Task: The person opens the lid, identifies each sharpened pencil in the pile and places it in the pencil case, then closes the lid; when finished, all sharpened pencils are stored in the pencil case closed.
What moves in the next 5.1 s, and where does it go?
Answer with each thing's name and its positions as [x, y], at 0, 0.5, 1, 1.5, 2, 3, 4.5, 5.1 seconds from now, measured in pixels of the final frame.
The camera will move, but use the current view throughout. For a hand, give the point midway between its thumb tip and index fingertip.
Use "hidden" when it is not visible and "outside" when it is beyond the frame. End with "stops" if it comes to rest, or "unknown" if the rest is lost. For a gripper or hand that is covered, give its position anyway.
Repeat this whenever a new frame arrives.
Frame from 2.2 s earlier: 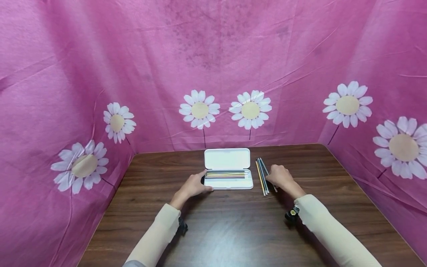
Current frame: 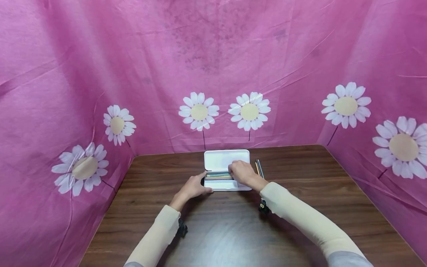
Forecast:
teal pencil: [262, 173] [262, 173] [262, 173] [262, 173] [262, 173] [266, 175] [226, 171] [225, 172]
right hand: [236, 175] [236, 174] [243, 169] [264, 167] [272, 180] [275, 183] [243, 173] [238, 173]

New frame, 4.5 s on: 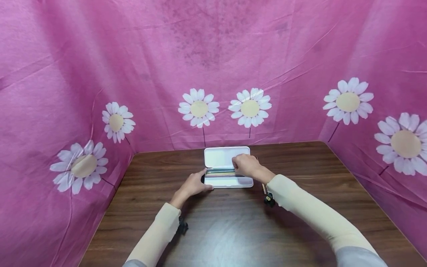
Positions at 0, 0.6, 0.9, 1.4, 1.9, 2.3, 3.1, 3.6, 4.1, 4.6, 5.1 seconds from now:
dark green pencil: [266, 188] [266, 188] [266, 188] [266, 188] [266, 188] [266, 188] [267, 175] [267, 175] [265, 172] [244, 166] [226, 170]
right hand: [243, 170] [238, 171] [238, 174] [238, 174] [242, 167] [257, 165] [275, 179] [274, 177] [272, 174] [255, 170] [240, 168]

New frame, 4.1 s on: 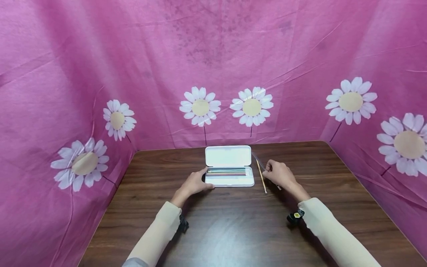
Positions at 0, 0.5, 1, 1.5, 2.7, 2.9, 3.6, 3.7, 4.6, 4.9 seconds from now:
dark green pencil: [267, 171] [246, 166] [227, 169] stops
yellow pencil: [262, 177] [262, 177] [262, 177] [262, 177] [262, 177] [262, 177] [265, 176] [265, 176] [265, 170] [263, 168]
right hand: [273, 174] [256, 169] [241, 167] [237, 169] [249, 161] [258, 161] [270, 178] [271, 179] [272, 172] [268, 169]

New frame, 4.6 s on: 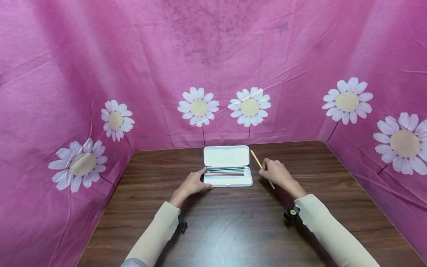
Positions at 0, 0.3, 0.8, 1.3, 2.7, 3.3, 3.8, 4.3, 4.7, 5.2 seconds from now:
white pencil case: [227, 166] [227, 166] [227, 166] [227, 166] [227, 166] [227, 166] [227, 166] [227, 167] [227, 173] [227, 175]
yellow pencil: [263, 170] [261, 167] [243, 163] [226, 170] [226, 174] [226, 174] [226, 174] [226, 174] [226, 174] hidden
right hand: [270, 172] [266, 169] [252, 166] [241, 170] [236, 175] [239, 149] [234, 147] [230, 151] [229, 163] [228, 173]

